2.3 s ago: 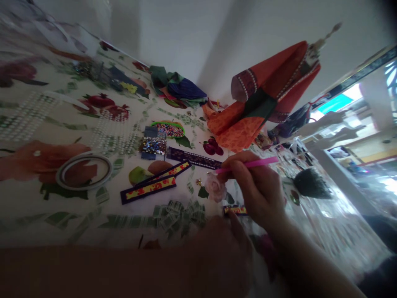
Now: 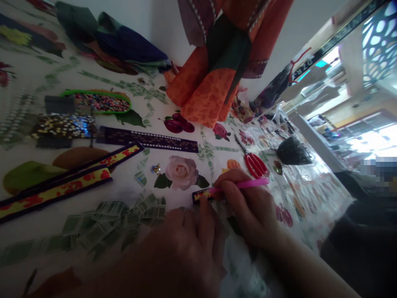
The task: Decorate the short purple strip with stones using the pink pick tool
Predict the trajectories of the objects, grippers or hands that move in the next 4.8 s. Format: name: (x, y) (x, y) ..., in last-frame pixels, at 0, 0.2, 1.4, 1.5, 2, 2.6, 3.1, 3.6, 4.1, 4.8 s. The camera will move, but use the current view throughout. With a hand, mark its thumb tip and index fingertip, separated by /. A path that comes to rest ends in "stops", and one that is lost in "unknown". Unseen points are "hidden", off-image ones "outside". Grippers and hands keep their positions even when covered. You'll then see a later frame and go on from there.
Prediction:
pink pick tool: (241, 185) (240, 185) (246, 178) (246, 178) (245, 177) (247, 177) (263, 188) (250, 182) (249, 178) (257, 185)
left hand: (221, 240)/(214, 211) (221, 240)/(213, 211) (221, 249)/(218, 217) (223, 248)/(219, 216) (212, 243)/(213, 207) (222, 255)/(217, 219) (218, 248)/(211, 218) (232, 244)/(233, 205) (231, 255)/(214, 219) (227, 257)/(214, 214)
right hand: (221, 187)/(216, 191) (221, 187)/(215, 192) (230, 178)/(225, 191) (230, 178)/(225, 191) (231, 178)/(226, 192) (232, 178)/(227, 192) (241, 186)/(233, 191) (234, 183)/(227, 192) (234, 178)/(234, 198) (241, 185)/(227, 190)

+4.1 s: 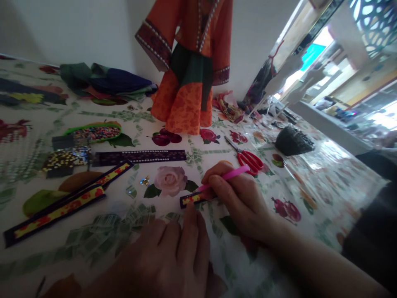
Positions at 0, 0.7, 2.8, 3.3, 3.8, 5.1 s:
pink pick tool: (224, 177) (227, 183) (165, 170) (164, 170) (163, 170) (179, 157)
right hand: (209, 180)/(213, 198) (214, 185)/(202, 191) (148, 174)/(150, 185) (147, 174)/(148, 185) (145, 174)/(148, 187) (173, 145)/(167, 165)

